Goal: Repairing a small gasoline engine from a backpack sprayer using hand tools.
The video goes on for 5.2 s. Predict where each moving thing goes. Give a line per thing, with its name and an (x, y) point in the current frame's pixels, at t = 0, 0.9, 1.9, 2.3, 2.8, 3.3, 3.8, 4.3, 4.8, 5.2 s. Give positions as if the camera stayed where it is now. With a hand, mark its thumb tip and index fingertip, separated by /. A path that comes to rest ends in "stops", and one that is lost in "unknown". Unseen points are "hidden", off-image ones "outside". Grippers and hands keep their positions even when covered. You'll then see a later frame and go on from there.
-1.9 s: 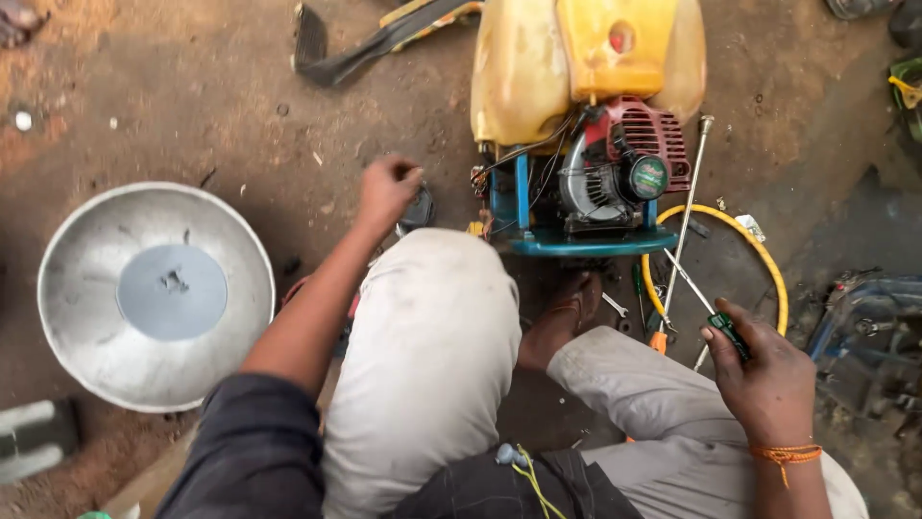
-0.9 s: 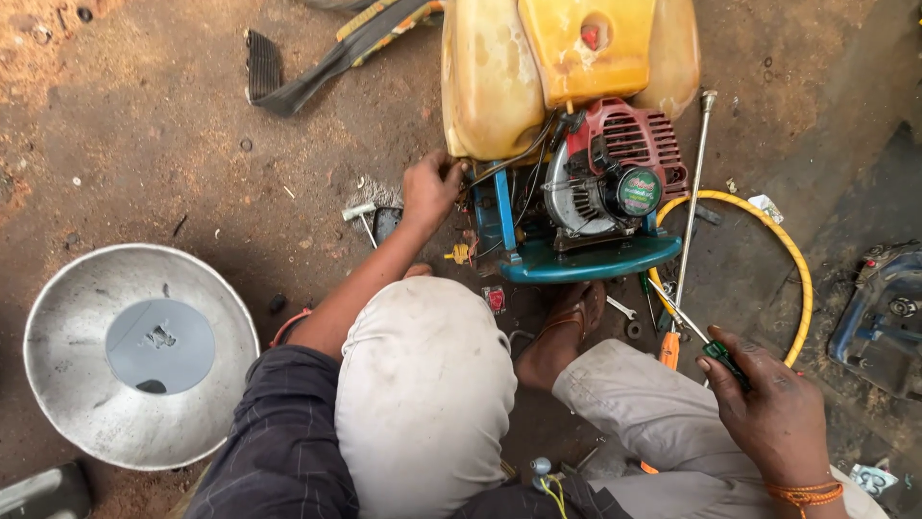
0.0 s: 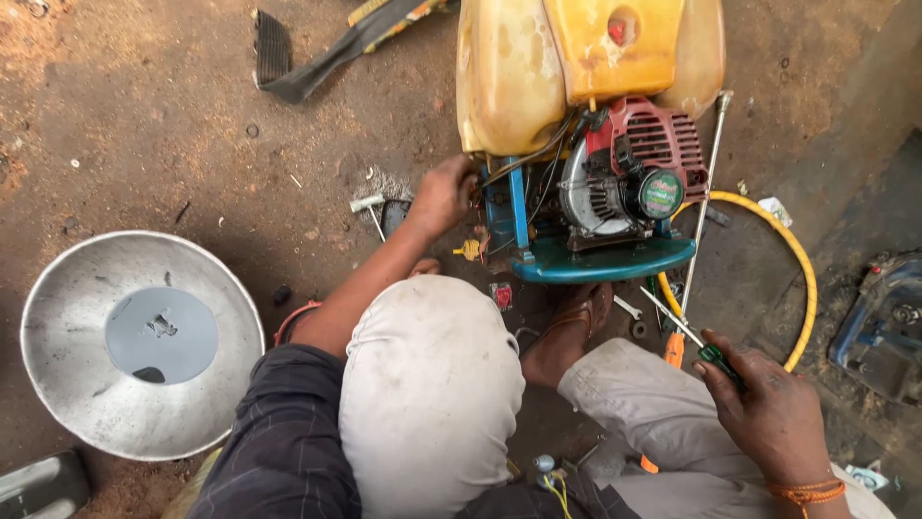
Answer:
green-handled screwdriver: (700, 345) (552, 243) (504, 194) (518, 211) (510, 190) (519, 195) (522, 194) (517, 187) (524, 198) (518, 206)
backpack sprayer with yellow tank and engine: (588, 104) (583, 92) (578, 90) (579, 88) (594, 100) (595, 100) (599, 97) (609, 104) (600, 103) (588, 111)
left hand: (472, 179)/(471, 168) (473, 170)/(472, 148) (473, 162)/(472, 140) (485, 164)/(481, 149) (484, 177)/(483, 154) (487, 177)/(484, 158) (489, 179)/(485, 161) (494, 182)/(492, 163) (492, 183)/(490, 160) (478, 194)/(473, 172)
right hand: (699, 368)/(708, 334) (554, 259)/(571, 238) (512, 196)/(513, 210) (538, 242)/(530, 237) (528, 212)/(523, 197) (525, 208)/(532, 201) (532, 208)/(539, 193) (540, 211)/(531, 199) (537, 214)/(534, 203) (536, 225)/(532, 210)

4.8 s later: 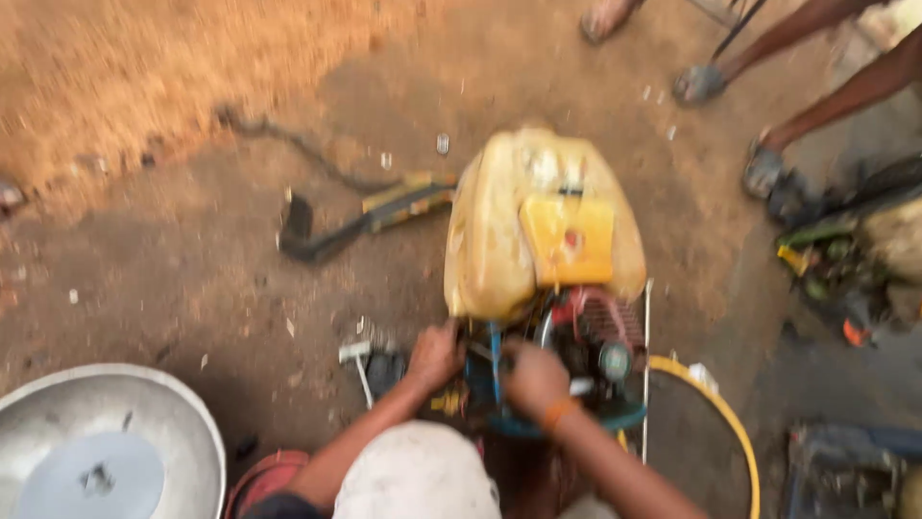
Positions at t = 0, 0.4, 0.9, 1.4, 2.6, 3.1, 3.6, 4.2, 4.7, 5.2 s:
green-handled screwdriver: (493, 358) (490, 364) (510, 372) (508, 368) (507, 366) (502, 371) (501, 375) (498, 364) stops
left hand: (463, 343)/(462, 324) (450, 353)/(446, 334) (453, 348)/(446, 348) (447, 334)/(449, 343) (454, 325)/(449, 335) (448, 325)/(447, 334) (447, 320)/(447, 333) (451, 325)/(453, 333) (447, 325)/(439, 325) (469, 346)/(449, 347)
right hand: (505, 371)/(501, 361) (506, 381)/(502, 367) (515, 386)/(521, 368) (515, 385)/(520, 365) (513, 387)/(517, 368) (507, 390)/(515, 374) (507, 392)/(515, 374) (505, 382)/(513, 369) stops

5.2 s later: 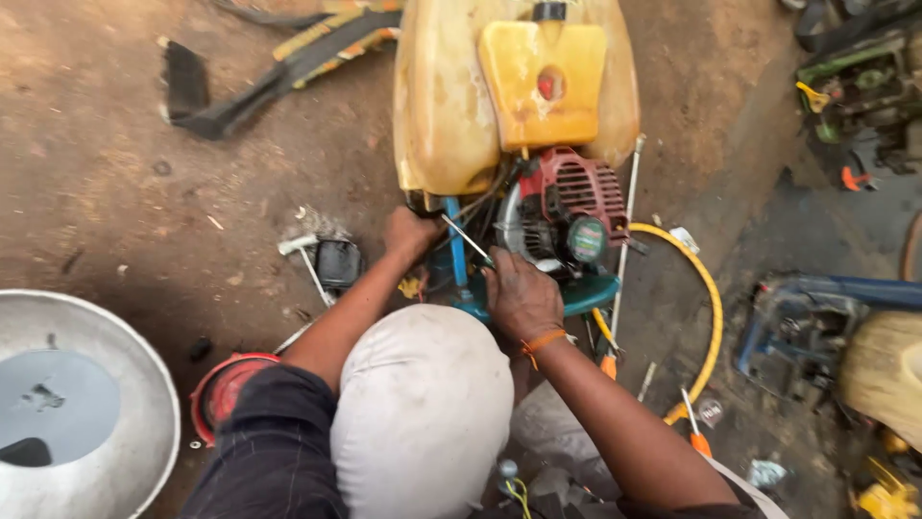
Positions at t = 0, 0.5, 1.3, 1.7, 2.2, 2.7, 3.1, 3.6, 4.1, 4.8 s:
green-handled screwdriver: (478, 249) (476, 248) (477, 246) (479, 246) (480, 248) (479, 248) (455, 228) (430, 202) stops
left hand: (448, 222)/(426, 223) (439, 219)/(426, 219) (443, 212)/(426, 225) (434, 221)/(428, 219) (409, 192)/(406, 197) (414, 194)/(407, 202) (416, 194)/(412, 192) (414, 194)/(419, 194) stops
right hand: (485, 269)/(493, 251) (483, 269)/(492, 251) (486, 268)/(495, 250) (486, 269)/(495, 249) (487, 270)/(495, 250) (485, 269)/(493, 247) (464, 244)/(466, 226) (447, 212)/(446, 201) (443, 213)/(457, 190) (444, 208)/(458, 187)

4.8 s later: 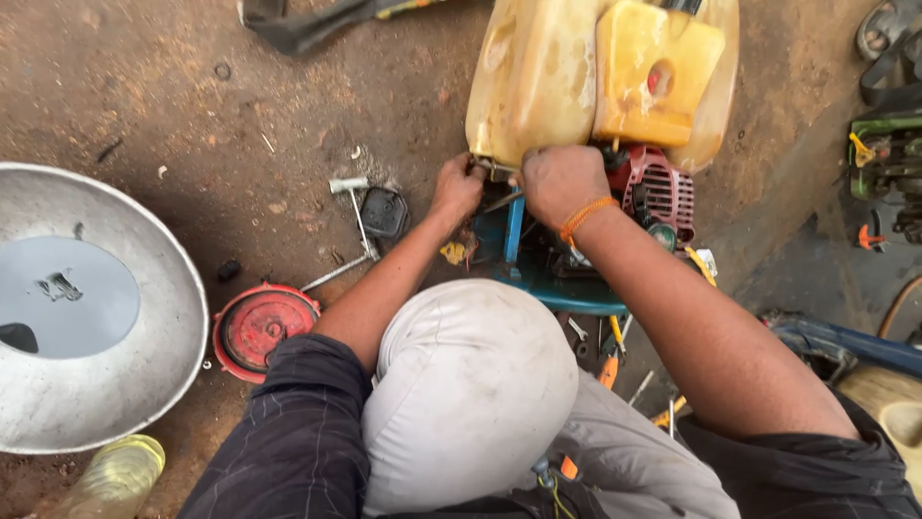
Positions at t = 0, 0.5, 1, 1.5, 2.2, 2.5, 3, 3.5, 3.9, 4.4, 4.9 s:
left hand: (479, 166)/(483, 161) (478, 164)/(481, 160) (481, 164)/(482, 159) (483, 164)/(486, 160) (488, 165)/(486, 161) (487, 162)/(488, 159) (489, 163)/(492, 158) (490, 163)/(497, 160) (492, 159)/(496, 161) (497, 161)/(505, 161) (499, 164)/(506, 164)
right hand: (516, 183)/(534, 165) (509, 184)/(541, 164) (518, 180)/(537, 161) (522, 189)/(541, 162) (539, 184)/(541, 167) (532, 186)/(534, 176) (538, 180)/(538, 166) (527, 186)/(536, 172) (542, 187)/(543, 168) (542, 179)/(544, 161) (537, 196)/(524, 173)

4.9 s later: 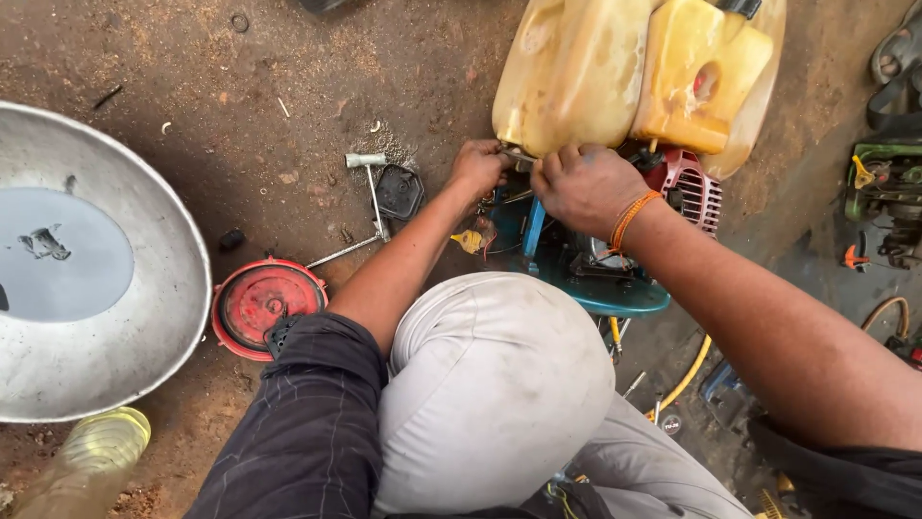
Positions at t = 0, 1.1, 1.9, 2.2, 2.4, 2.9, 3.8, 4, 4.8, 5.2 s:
green-handled screwdriver: (526, 159) (538, 161) (535, 169) (542, 165) (538, 160) (531, 163) (544, 193) (582, 331) (642, 358) (642, 358)
backpack sprayer with yellow tank and engine: (631, 137) (636, 140) (627, 146) (629, 140) (630, 141) (631, 147) (614, 147) (638, 155) stops
left hand: (514, 155)/(521, 156) (507, 158)/(510, 148) (502, 157)/(502, 152) (508, 159)/(503, 157) (511, 159)/(509, 156) (511, 162)/(515, 164) (498, 174)/(487, 162) (500, 173)/(492, 169) (522, 209)/(506, 209) (550, 199)/(539, 189)
right hand: (557, 189)/(548, 164) (553, 180)/(554, 166) (537, 172)/(541, 167) (570, 183)/(560, 155) (570, 179)/(559, 161) (559, 190)/(551, 168) (539, 207)/(552, 185) (582, 349)/(583, 326) (690, 299)/(707, 289) (675, 304)/(693, 286)

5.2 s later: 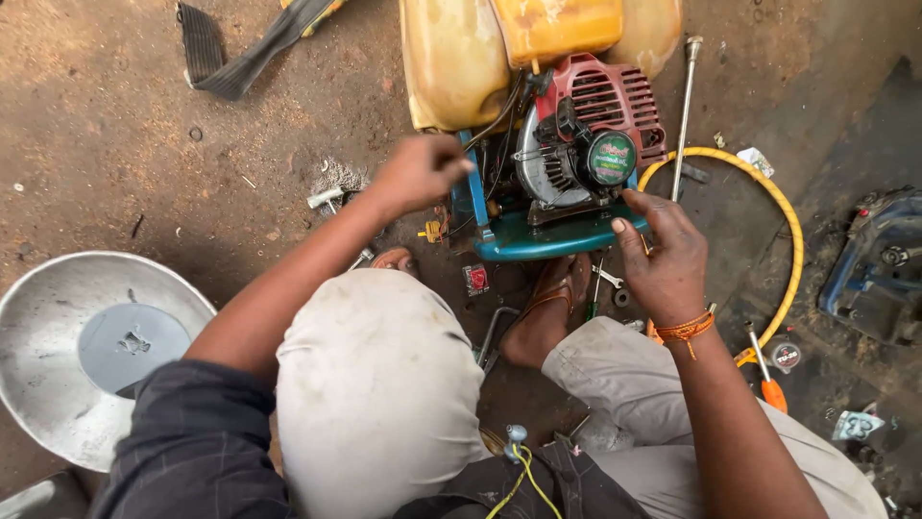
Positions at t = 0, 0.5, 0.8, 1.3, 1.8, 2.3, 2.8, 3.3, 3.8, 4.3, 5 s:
thin black engine wires: (501, 161) (514, 152) (506, 156) (502, 162) (508, 173) (511, 167) (505, 169) (509, 157) (511, 161) (478, 169) (474, 178)
left hand: (469, 167)/(461, 161) (517, 174)/(512, 176) (499, 161)/(498, 157) (498, 163)/(502, 165) (510, 163)/(506, 185) (522, 148)/(519, 165) (520, 165)/(510, 178) (521, 137)/(520, 153) (523, 142)/(520, 153) (477, 169)/(474, 166) (467, 174)/(456, 186)
right hand: (614, 223)/(625, 196) (606, 226)/(616, 205) (537, 238)/(541, 224) (484, 182)/(505, 182) (510, 181)/(503, 186) (502, 178)/(503, 189) (500, 175)/(500, 193) (504, 170)/(509, 181) (504, 182)/(505, 189) (468, 223)/(473, 183) (453, 226)/(476, 171)

